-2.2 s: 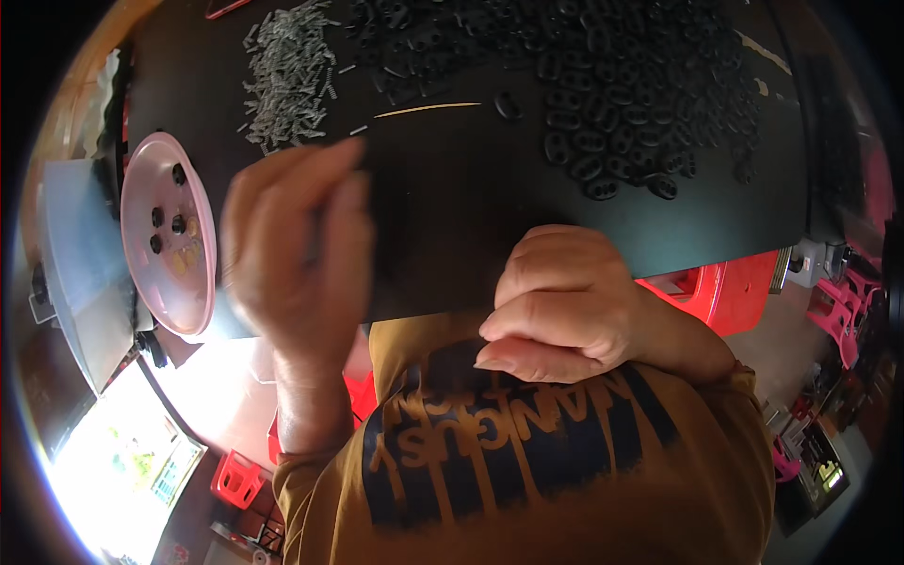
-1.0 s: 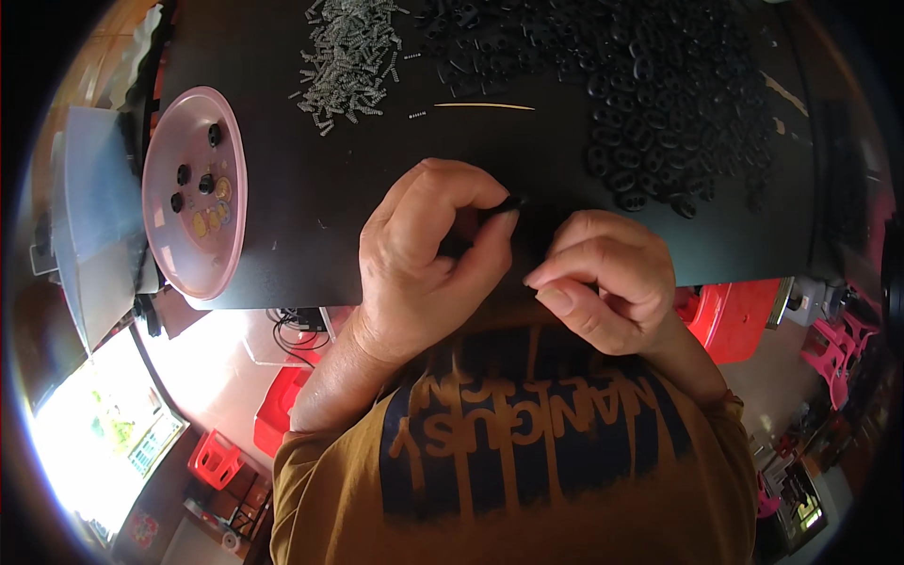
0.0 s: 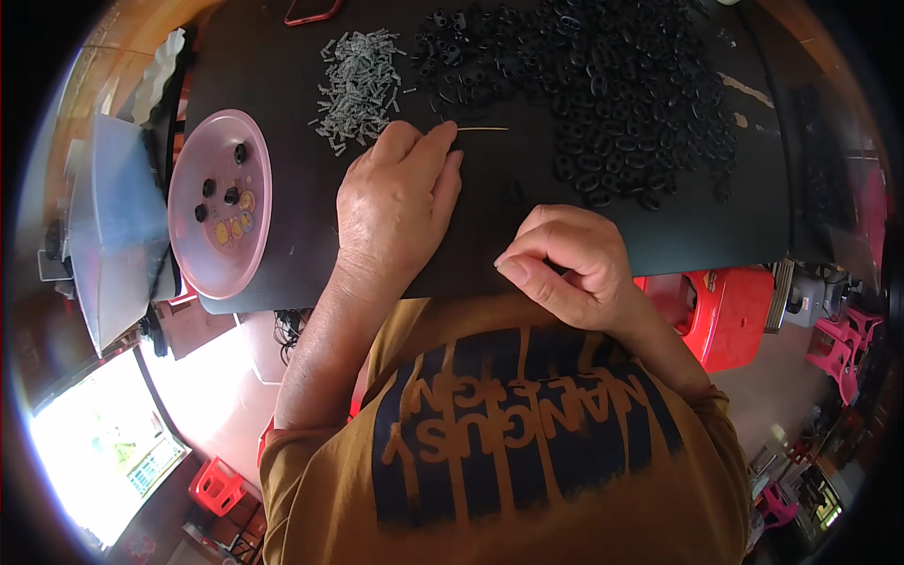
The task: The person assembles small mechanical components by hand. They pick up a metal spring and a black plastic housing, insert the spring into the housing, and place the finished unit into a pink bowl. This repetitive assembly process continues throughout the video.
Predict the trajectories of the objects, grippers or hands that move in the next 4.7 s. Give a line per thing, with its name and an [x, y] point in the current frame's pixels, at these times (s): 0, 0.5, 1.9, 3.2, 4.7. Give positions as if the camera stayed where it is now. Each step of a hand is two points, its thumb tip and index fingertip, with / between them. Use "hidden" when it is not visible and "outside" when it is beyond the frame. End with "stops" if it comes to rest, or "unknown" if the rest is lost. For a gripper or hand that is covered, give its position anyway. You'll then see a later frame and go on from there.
black plastic plunger insert: hidden hidden hidden [401, 198] [402, 168]
left hand: [452, 160]/[448, 133] [450, 135]/[440, 127] [435, 179]/[450, 174] [393, 203]/[397, 187] [392, 179]/[390, 158]
right hand: [506, 270]/[519, 270] [506, 278]/[519, 278] [477, 196]/[458, 173] [443, 140]/[438, 129] [427, 169]/[408, 152]

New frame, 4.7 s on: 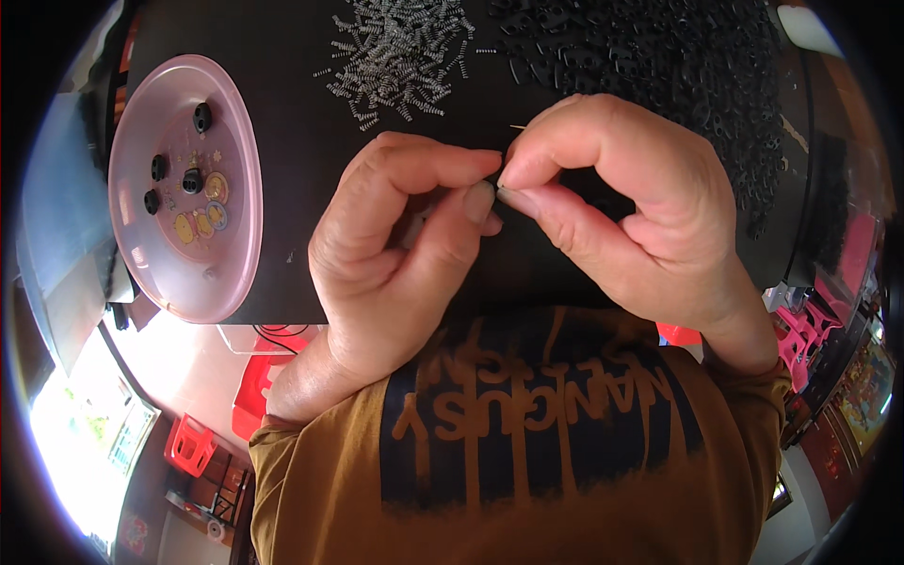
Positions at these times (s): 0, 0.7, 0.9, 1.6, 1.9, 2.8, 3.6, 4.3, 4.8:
black oval plastic housing: hidden hidden hidden [593, 203] [602, 208] [615, 183] [604, 188] [569, 173] [573, 172]
black plastic plunger insert: [493, 184] [483, 170] [476, 180] [465, 175] [470, 181] [531, 182] [537, 188] [541, 177] [552, 191]
small metal spring: hidden [496, 170] [501, 183] [477, 177] [488, 182] [555, 191] [559, 194] [564, 180] [567, 170]
left hand: [473, 196]/[476, 166] [473, 187]/[469, 152] [465, 188]/[461, 152] [451, 181]/[446, 146] [442, 181]/[460, 159] [503, 175]/[522, 132] [513, 192]/[524, 153] [529, 183]/[527, 139] [531, 217]/[538, 126]
right hand: [533, 197]/[526, 178] [530, 190]/[520, 156] [595, 187]/[598, 136] [604, 223]/[621, 208] [604, 219]/[617, 196] [655, 171]/[599, 138] [643, 195]/[613, 143] [600, 204]/[597, 146] [574, 226]/[581, 131]

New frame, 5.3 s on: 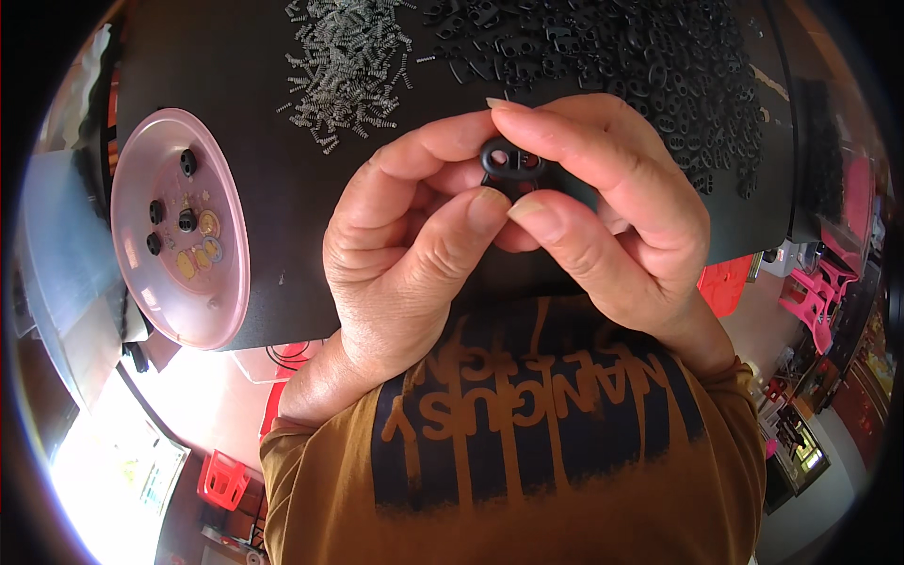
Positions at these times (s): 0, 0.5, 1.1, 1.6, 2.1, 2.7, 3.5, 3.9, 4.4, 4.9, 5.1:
black oval plastic housing: [511, 160] [500, 149] [510, 159] [503, 162] [507, 161] [514, 176] [523, 185] [519, 189] [510, 186] [516, 201] [525, 207]
black plastic plunger insert: [504, 185] [494, 172] [503, 182] [495, 183] [504, 185] [510, 192] [523, 203] [517, 202] [516, 200] [519, 225] [531, 231]
left hand: [491, 238]/[485, 129] [484, 214]/[474, 119] [487, 223]/[483, 121] [480, 223]/[470, 122] [495, 225]/[483, 115] [498, 221]/[481, 136] [512, 241]/[488, 142] [509, 235]/[491, 158] [494, 235]/[479, 155] [505, 270]/[480, 168] [511, 276]/[492, 175]
right hand: [535, 205]/[507, 113] [546, 169]/[511, 120] [526, 213]/[510, 128] [523, 213]/[508, 131] [540, 209]/[506, 127] [551, 201]/[508, 140] [568, 224]/[515, 145] [571, 202]/[522, 149] [560, 217]/[507, 141] [536, 281]/[489, 164] [534, 293]/[521, 175]

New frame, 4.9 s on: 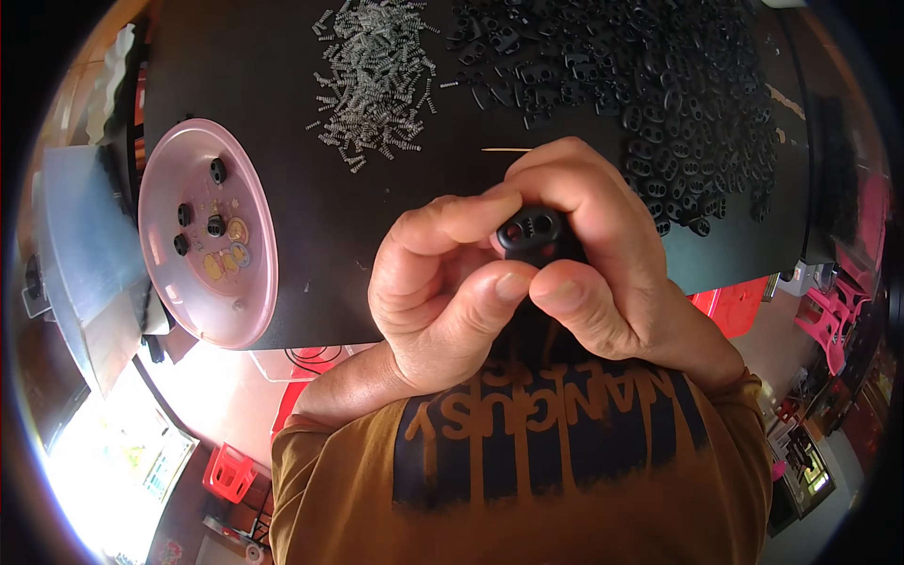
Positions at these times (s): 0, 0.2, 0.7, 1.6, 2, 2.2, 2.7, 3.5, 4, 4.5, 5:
black oval plastic housing: [530, 230] [538, 236] [550, 249] [542, 252] [538, 241] [541, 235] [201, 201] stops
black plastic plunger insert: [531, 254] [542, 259] [549, 263] hidden hidden hidden hidden hidden hidden hidden hidden
black plastic plunger insert: hidden hidden hidden hidden hidden hidden hidden hidden hidden [586, 239] [561, 253]
left hand: [517, 293]/[496, 200] [522, 299]/[508, 207] [535, 296]/[525, 217] [532, 297]/[524, 233] [520, 288]/[506, 230] [520, 285]/[505, 232] [197, 274]/[169, 250] [515, 159]/[529, 129] [518, 137]/[525, 119] [536, 230]/[568, 220] [522, 249]/[551, 241]
right hand: [543, 309]/[506, 194] [540, 318]/[536, 204] [523, 299]/[570, 235] [520, 317]/[563, 239] [535, 264]/[551, 250] [537, 240]/[551, 250] [510, 343]/[527, 335] [554, 369]/[562, 350] [556, 362]/[562, 347] [615, 243]/[582, 255] [593, 266]/[563, 268]

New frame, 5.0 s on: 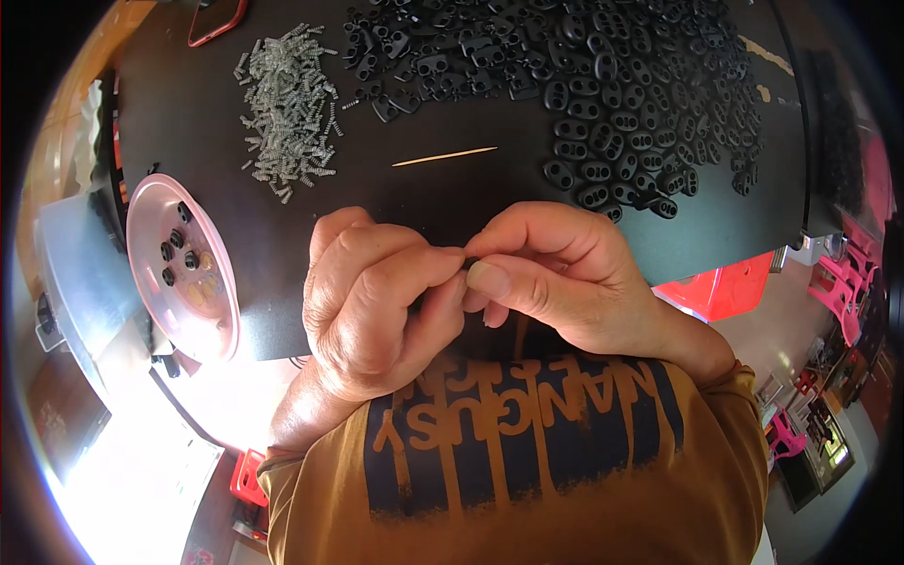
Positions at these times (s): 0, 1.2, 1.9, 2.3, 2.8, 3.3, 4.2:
black plastic plunger insert: [466, 263] [404, 289] [339, 250] [341, 231] [347, 233] [342, 231] [358, 243]
small metal spring: [350, 105] [349, 105] [308, 185] [365, 232] [371, 231] [355, 231] [378, 240]
left hand: [439, 258]/[447, 253] [401, 297]/[386, 280] [342, 267]/[332, 241] [324, 251]/[337, 210] [339, 249]/[336, 222] [339, 253]/[330, 223] [350, 260]/[353, 232]
right hand: [492, 277]/[469, 278] [355, 97]/[366, 87] [308, 179]/[321, 164] [379, 231]/[360, 197] [385, 238]/[372, 208] [376, 251]/[346, 215] [383, 264]/[385, 244]

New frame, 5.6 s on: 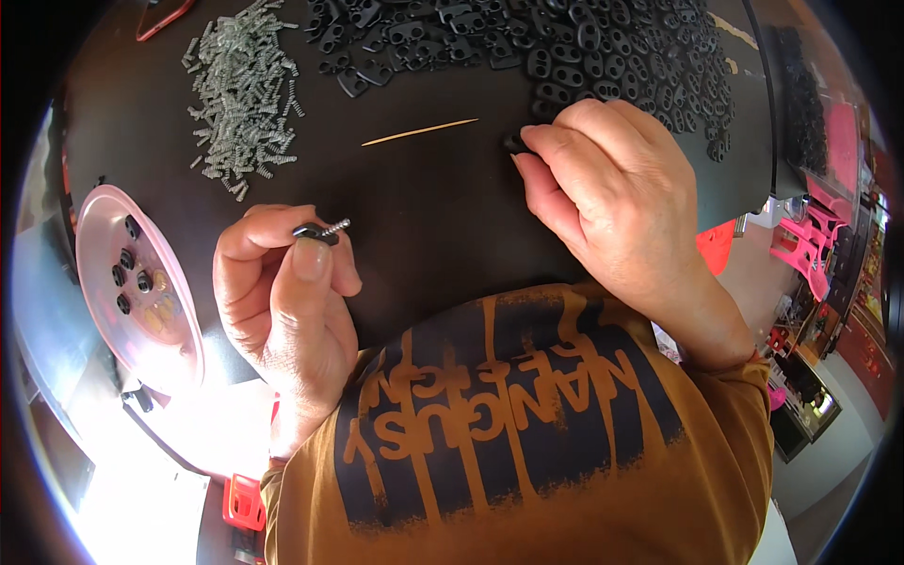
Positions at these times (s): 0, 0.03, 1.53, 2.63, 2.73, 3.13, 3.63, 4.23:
black plastic plunger insert: [314, 233] [314, 232] [302, 186] [356, 200] [357, 200] [349, 204] [369, 207] [380, 204]
small metal spring: [336, 227] [338, 226] [335, 162] [392, 191] [394, 190] [383, 194] [389, 203] hidden
black oval plastic housing: [516, 143] [514, 142] [372, 186] [412, 165] [414, 165] [398, 171] [389, 186] [384, 190]
left hand: [306, 246]/[297, 217] [308, 247]/[297, 218] [312, 218]/[287, 182] [351, 226]/[339, 194] [358, 223]/[332, 184] [351, 229]/[324, 189] [355, 232]/[341, 190] [353, 222]/[359, 172]
right hand: [548, 161]/[549, 145] [548, 160]/[547, 145] [407, 195]/[375, 142] [462, 178]/[422, 95] [465, 177]/[426, 104] [450, 175]/[402, 147] [450, 191]/[413, 97] [443, 184]/[391, 60]

